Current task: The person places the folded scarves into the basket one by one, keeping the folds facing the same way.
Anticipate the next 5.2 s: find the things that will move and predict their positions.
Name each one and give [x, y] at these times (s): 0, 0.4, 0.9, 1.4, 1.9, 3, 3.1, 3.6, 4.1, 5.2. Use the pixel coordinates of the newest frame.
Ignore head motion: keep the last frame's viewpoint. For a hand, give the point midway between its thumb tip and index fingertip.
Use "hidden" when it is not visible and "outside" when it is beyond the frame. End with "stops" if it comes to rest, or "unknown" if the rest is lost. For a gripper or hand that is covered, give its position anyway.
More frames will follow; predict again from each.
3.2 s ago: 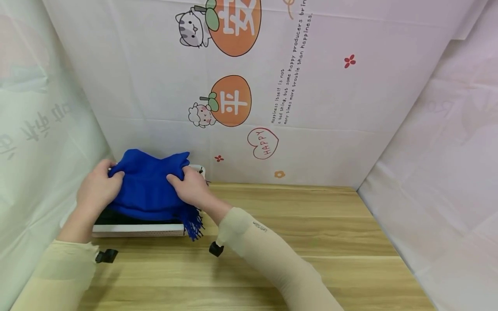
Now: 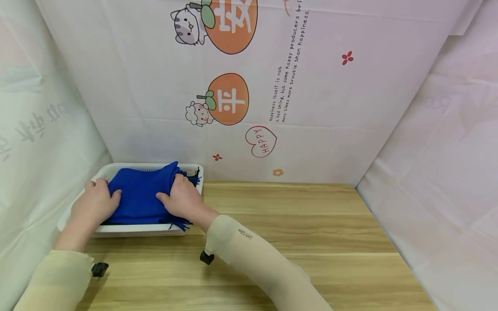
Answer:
left hand: [114, 187] [120, 187] [136, 185] [144, 187] [145, 190] [150, 199] [150, 200] stops
right hand: [173, 183] [172, 181] [159, 182] [152, 186] unknown

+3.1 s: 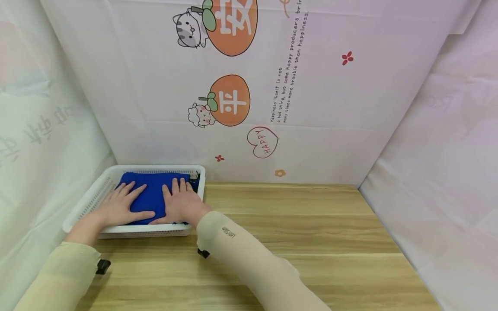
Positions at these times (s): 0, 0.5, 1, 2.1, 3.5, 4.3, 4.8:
right hand: [161, 204] [163, 205] [165, 206] [164, 206] [166, 202] [183, 197] unknown

